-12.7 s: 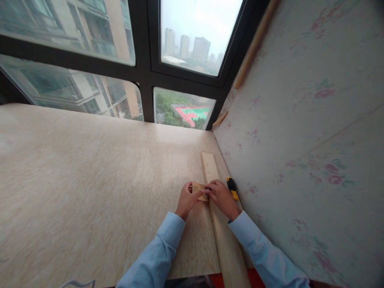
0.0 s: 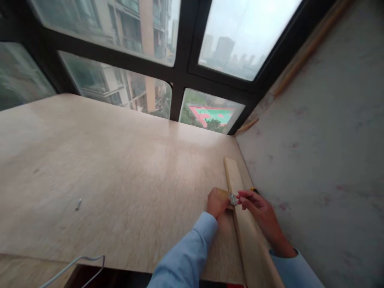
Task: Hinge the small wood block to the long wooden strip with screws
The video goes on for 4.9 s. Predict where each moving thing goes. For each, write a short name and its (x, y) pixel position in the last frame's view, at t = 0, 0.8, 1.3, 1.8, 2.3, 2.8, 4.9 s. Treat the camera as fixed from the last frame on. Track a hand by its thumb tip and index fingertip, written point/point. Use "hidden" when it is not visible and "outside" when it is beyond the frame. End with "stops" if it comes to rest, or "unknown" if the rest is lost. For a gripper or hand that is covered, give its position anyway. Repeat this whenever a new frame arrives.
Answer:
metal screw: hidden hidden hidden hidden hidden (245, 197) (85, 185)
right hand: (241, 198)/(239, 194) (234, 204)/(230, 202) (237, 203)/(232, 203) (237, 205)/(233, 205) (237, 203)/(234, 203) (248, 197)/(246, 199) (110, 194)/(103, 197)

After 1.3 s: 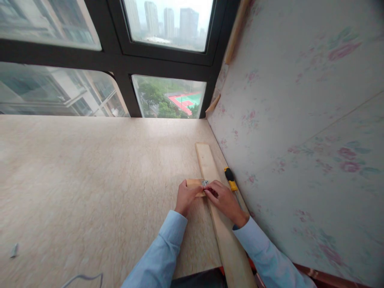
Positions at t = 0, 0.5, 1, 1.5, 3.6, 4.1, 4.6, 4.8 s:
metal screw: hidden hidden hidden (212, 183) (16, 228) stops
right hand: (207, 190)/(203, 191) (208, 192)/(204, 193) (207, 190)/(204, 191) (214, 183)/(214, 184) (52, 230)/(43, 235) (156, 198)/(157, 196) (209, 183)/(209, 181) (207, 182)/(205, 185)

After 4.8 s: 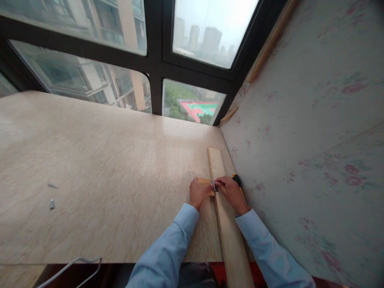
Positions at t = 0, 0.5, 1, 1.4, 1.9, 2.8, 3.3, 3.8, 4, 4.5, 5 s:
small wood block: (205, 185) (195, 185) (104, 198) outside (18, 225) (23, 219) stops
metal screw: hidden (219, 183) (223, 185) (209, 179) (160, 183) (53, 191) stops
left hand: (212, 186)/(205, 183) (200, 183)/(195, 182) (101, 206)/(94, 200) outside (6, 225)/outside (96, 214)/(106, 208) (196, 210)/(199, 213) (214, 200)/(211, 193) (214, 194)/(210, 190) (218, 185)/(218, 193) (216, 187)/(218, 193)
right hand: (216, 182)/(214, 185) (220, 181)/(217, 183) (220, 183)/(219, 184) (211, 181)/(210, 179) (109, 203)/(107, 206) (144, 206)/(142, 206) (223, 187)/(221, 184) (217, 189)/(215, 191) (218, 189)/(216, 191) (220, 189)/(219, 191) (220, 190)/(219, 192)

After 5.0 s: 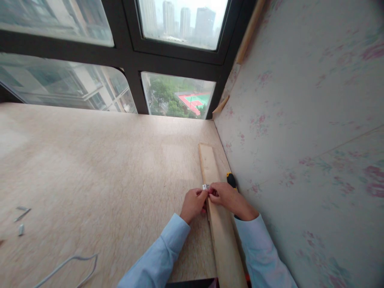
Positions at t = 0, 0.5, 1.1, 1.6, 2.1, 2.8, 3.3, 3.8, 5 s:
yellow and black screwdriver: (232, 182) (232, 182) (230, 188) (240, 181) (233, 187) (224, 190) (233, 184) (233, 184) (229, 186)
right hand: (212, 195)/(210, 197) (219, 189)/(215, 189) (226, 191)/(228, 182) (242, 187)/(234, 178) (223, 192)/(227, 185) (216, 198)/(216, 188) (221, 189)/(227, 184) (221, 189)/(227, 179) (219, 191)/(238, 167)

